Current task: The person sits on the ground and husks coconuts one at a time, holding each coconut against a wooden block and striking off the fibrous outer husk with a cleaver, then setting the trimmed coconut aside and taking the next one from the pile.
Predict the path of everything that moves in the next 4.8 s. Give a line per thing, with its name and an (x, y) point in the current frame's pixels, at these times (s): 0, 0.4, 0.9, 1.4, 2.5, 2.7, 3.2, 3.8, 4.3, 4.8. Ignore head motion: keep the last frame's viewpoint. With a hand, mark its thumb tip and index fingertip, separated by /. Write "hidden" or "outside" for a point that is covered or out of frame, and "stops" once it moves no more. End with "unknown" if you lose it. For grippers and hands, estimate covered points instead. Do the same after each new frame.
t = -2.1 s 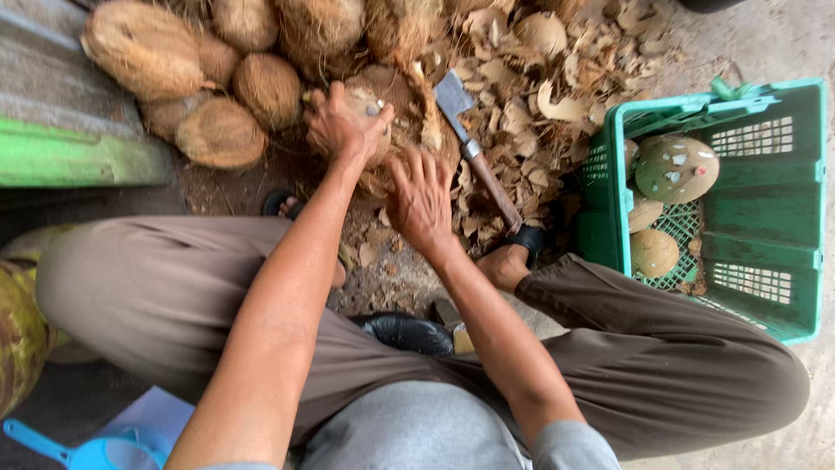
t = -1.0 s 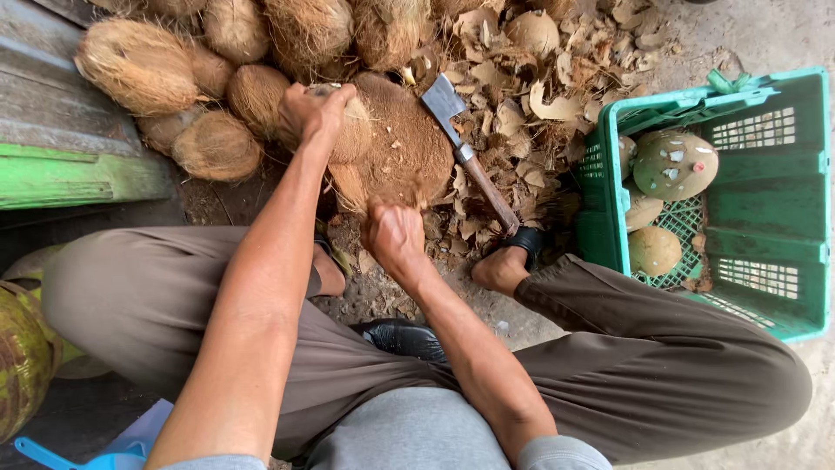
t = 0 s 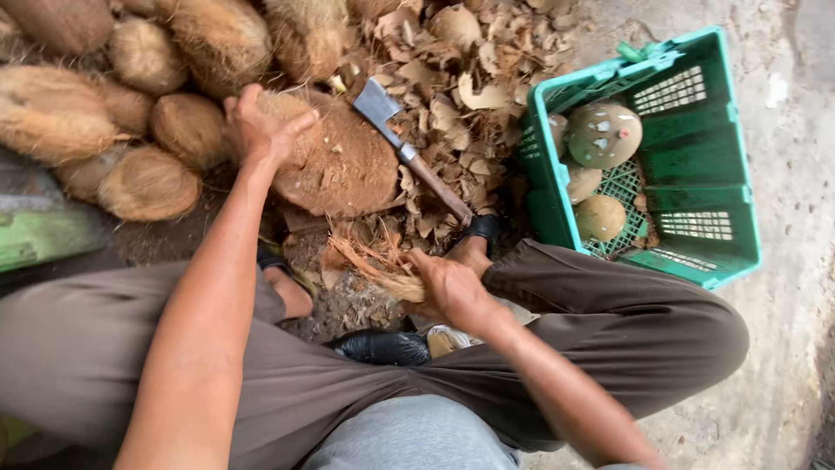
coconut being husked: (278, 124) (290, 140) (282, 149) (310, 159) (315, 158) (314, 157) (308, 161) (304, 156) (307, 160) (312, 161)
cleaver with wooden handle: (407, 153) (407, 153) (411, 151) (408, 129) (383, 180) (385, 193) (363, 193) (373, 180) (380, 192) (395, 178)
left hand: (315, 118)/(265, 90) (323, 137)/(268, 108) (289, 116)/(259, 120) (302, 120)/(282, 123) (287, 119)/(294, 145) (287, 117)/(292, 143) (290, 121)/(294, 144) (287, 123)/(293, 142) (288, 121)/(292, 145) (287, 121)/(289, 138)

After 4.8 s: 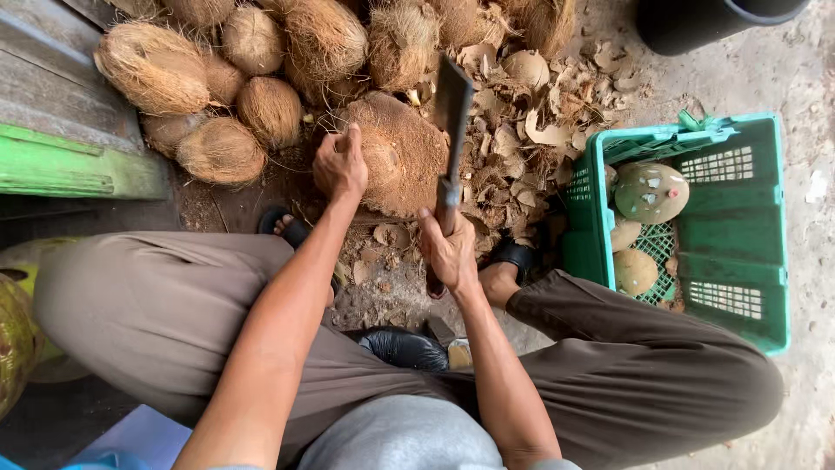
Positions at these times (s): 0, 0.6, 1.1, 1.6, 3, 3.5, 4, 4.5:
cleaver with wooden handle: (449, 191) (421, 203) (414, 209) (418, 209) (420, 195) (433, 204) (427, 202) (443, 193)
left hand: (353, 122)/(349, 138) (353, 129)/(351, 152) (359, 129)/(352, 151) (341, 132)/(344, 145) (354, 123)/(358, 145) (355, 125)/(359, 147) (356, 130)/(360, 151) (344, 133)/(348, 152)
right hand: (424, 219)/(421, 224) (408, 241)/(404, 249) (402, 232)/(415, 252) (399, 233)/(409, 244) (402, 221)/(410, 239) (408, 210)/(415, 235) (419, 235)/(420, 247) (428, 218)/(435, 224)

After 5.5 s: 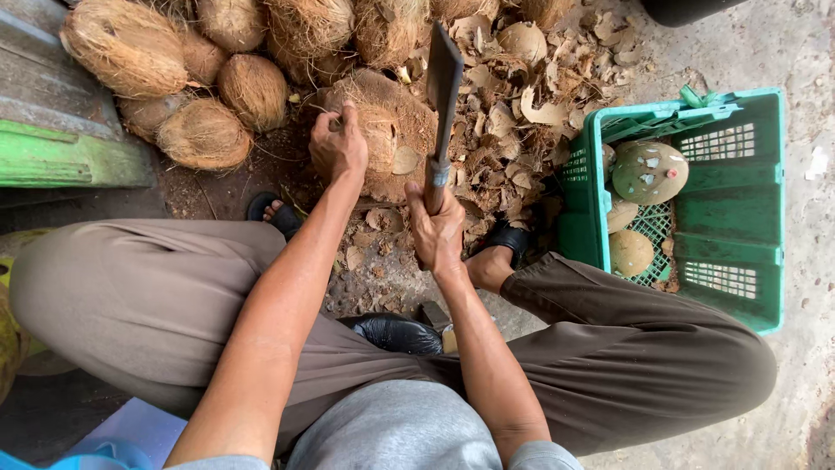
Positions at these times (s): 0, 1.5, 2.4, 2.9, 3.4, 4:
cleaver with wooden handle: (438, 171) (407, 183) (469, 161) (463, 167) (414, 178) (414, 182)
right hand: (413, 193)/(419, 211) (395, 210)/(398, 227) (435, 188)/(435, 190) (432, 185)/(432, 197) (399, 200)/(409, 216) (404, 211)/(414, 226)

